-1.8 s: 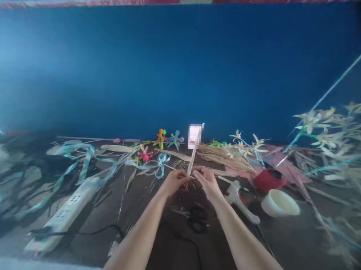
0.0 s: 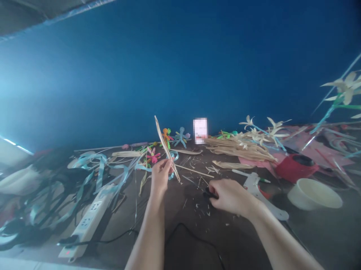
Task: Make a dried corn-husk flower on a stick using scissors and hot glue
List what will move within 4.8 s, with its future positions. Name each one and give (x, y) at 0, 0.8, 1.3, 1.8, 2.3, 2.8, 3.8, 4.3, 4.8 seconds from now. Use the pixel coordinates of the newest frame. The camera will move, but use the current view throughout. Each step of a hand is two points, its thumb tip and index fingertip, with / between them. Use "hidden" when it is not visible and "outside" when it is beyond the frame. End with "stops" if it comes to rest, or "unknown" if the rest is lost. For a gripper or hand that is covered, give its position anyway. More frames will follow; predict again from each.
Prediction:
dried corn husk strip: (166, 150) (182, 155) (188, 162) (187, 156) (190, 157) (209, 164) (206, 157) (207, 162) (205, 161)
black-handled scissors: (209, 194) (208, 197) (208, 198) (211, 201) (209, 166) (212, 167) (209, 168) (211, 165) (209, 167)
left hand: (172, 161)/(174, 159) (183, 167)/(186, 167) (187, 171)/(190, 171) (187, 171)/(190, 171) (193, 171)/(196, 170) (207, 187)/(207, 187) (205, 178)/(203, 181) (203, 182)/(202, 182) (204, 179)/(203, 180)
right hand: (214, 198)/(214, 196) (209, 200)/(211, 201) (211, 199)/(212, 201) (215, 204)/(216, 203) (204, 174)/(205, 170) (208, 169)/(213, 168) (204, 175)/(209, 171) stops

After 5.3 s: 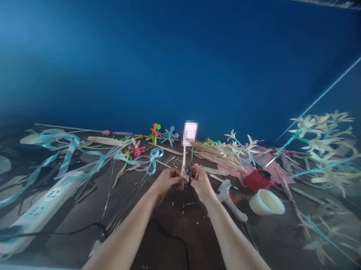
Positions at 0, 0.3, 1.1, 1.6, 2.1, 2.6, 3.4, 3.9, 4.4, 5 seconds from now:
dried corn husk strip: (184, 164) (187, 165) (184, 162) (167, 145) (159, 145) (158, 145) (155, 149) (149, 149) (160, 148) (160, 149)
black-handled scissors: (191, 169) (194, 167) (195, 168) (189, 170) (183, 177) (184, 177) (185, 181) (182, 184) stops
left hand: (185, 177)/(182, 178) (186, 184)/(184, 179) (184, 179)/(182, 181) (174, 169)/(172, 170) (169, 165)/(168, 166) (168, 163)/(168, 165) (168, 164)/(169, 166) (163, 161)/(164, 163) (169, 164)/(169, 164) (168, 163)/(169, 166)
right hand: (184, 177)/(189, 172) (189, 173)/(192, 172) (188, 173)/(192, 170) (184, 176)/(187, 173) (180, 184)/(184, 183) (181, 184)/(184, 184) (179, 182)/(184, 186) (179, 188)/(184, 190) (181, 186)/(186, 188) (182, 186)/(188, 187)

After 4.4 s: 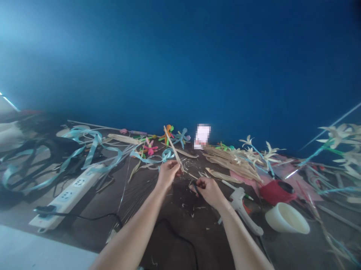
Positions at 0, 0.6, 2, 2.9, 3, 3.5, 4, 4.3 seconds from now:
dried corn husk strip: (173, 148) (174, 149) (176, 151) (180, 153) (180, 153) (181, 157) (185, 153) (187, 155)
black-handled scissors: (195, 185) (195, 185) (197, 185) (201, 186) stops
left hand: (181, 165)/(181, 164) (181, 164)/(181, 166) (182, 165)/(181, 168) (182, 168)/(181, 170) stops
right hand: (192, 187)/(197, 190) (193, 188)/(199, 189) (193, 189)/(200, 190) (197, 189)/(204, 192) (197, 189)/(204, 192) (198, 189)/(205, 192) (198, 192)/(205, 193) (199, 192)/(205, 193)

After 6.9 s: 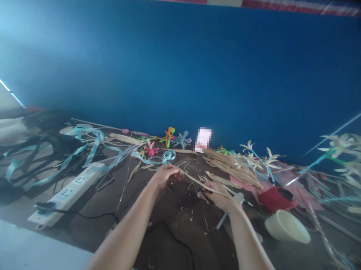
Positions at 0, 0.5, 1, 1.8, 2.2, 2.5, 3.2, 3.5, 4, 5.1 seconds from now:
dried corn husk strip: (200, 184) (200, 186) (200, 185) (202, 188) (202, 189) (203, 190) (204, 192) (205, 193) (207, 195) (217, 200)
black-handled scissors: (202, 192) (202, 195) (202, 194) (200, 193) (200, 192) (199, 192) (199, 193) (199, 192) (199, 192) (202, 178)
left hand: (179, 170)/(180, 172) (180, 174)/(181, 177) (179, 172)/(181, 174) (182, 174)/(182, 177) (182, 174)/(183, 178) (184, 176)/(185, 179) (185, 176)/(185, 180) (186, 177)/(187, 182) (187, 179)/(187, 183) (215, 208)/(226, 216)
right hand: (199, 196)/(207, 196) (201, 198)/(208, 198) (201, 197)/(209, 197) (199, 196)/(206, 197) (199, 196)/(204, 197) (199, 196)/(204, 198) (198, 196)/(202, 198) (197, 193)/(200, 197) (197, 194)/(201, 198) (202, 183)/(204, 188)

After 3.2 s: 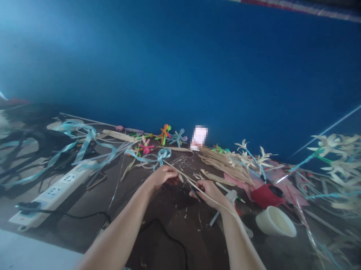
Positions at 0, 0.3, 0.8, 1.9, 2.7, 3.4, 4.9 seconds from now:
dried corn husk strip: (199, 190) (200, 191) (202, 193) (211, 198) (186, 165) (181, 167) (186, 173)
black-handled scissors: (193, 191) (194, 190) (194, 190) (197, 176) (203, 174) hidden (198, 172)
left hand: (180, 174)/(180, 178) (181, 175)/(182, 180) (182, 177)/(182, 181) (209, 206)/(219, 214) (187, 166)/(188, 164) (180, 166)/(181, 168) (184, 170)/(183, 170)
right hand: (193, 194)/(197, 196) (192, 191)/(195, 195) (192, 192)/(195, 195) (197, 181)/(199, 186) (198, 176)/(201, 180) unknown

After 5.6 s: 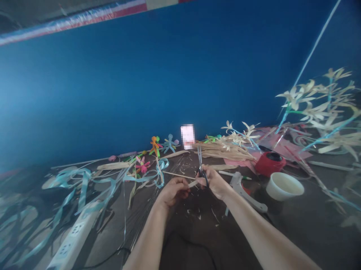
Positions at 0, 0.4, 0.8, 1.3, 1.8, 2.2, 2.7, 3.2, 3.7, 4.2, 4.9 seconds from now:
dried corn husk strip: (192, 184) (193, 188) (176, 171) (171, 171) (172, 170) (172, 170) (173, 170) stops
black-handled scissors: (201, 168) (198, 173) (193, 178) (190, 185) stops
left hand: (188, 187)/(187, 188) (193, 188)/(193, 190) (178, 172)/(178, 176) (170, 170)/(171, 171) (171, 171)/(171, 171) (171, 171)/(171, 171) (171, 172)/(171, 171) (172, 171)/(171, 171) (173, 172)/(172, 172) (173, 172)/(172, 174) (171, 170)/(170, 171)
right hand: (196, 180)/(199, 176) (195, 185)/(198, 180) (190, 186)/(195, 182) (190, 191)/(196, 189) (188, 192)/(195, 189) (188, 192)/(196, 190) stops

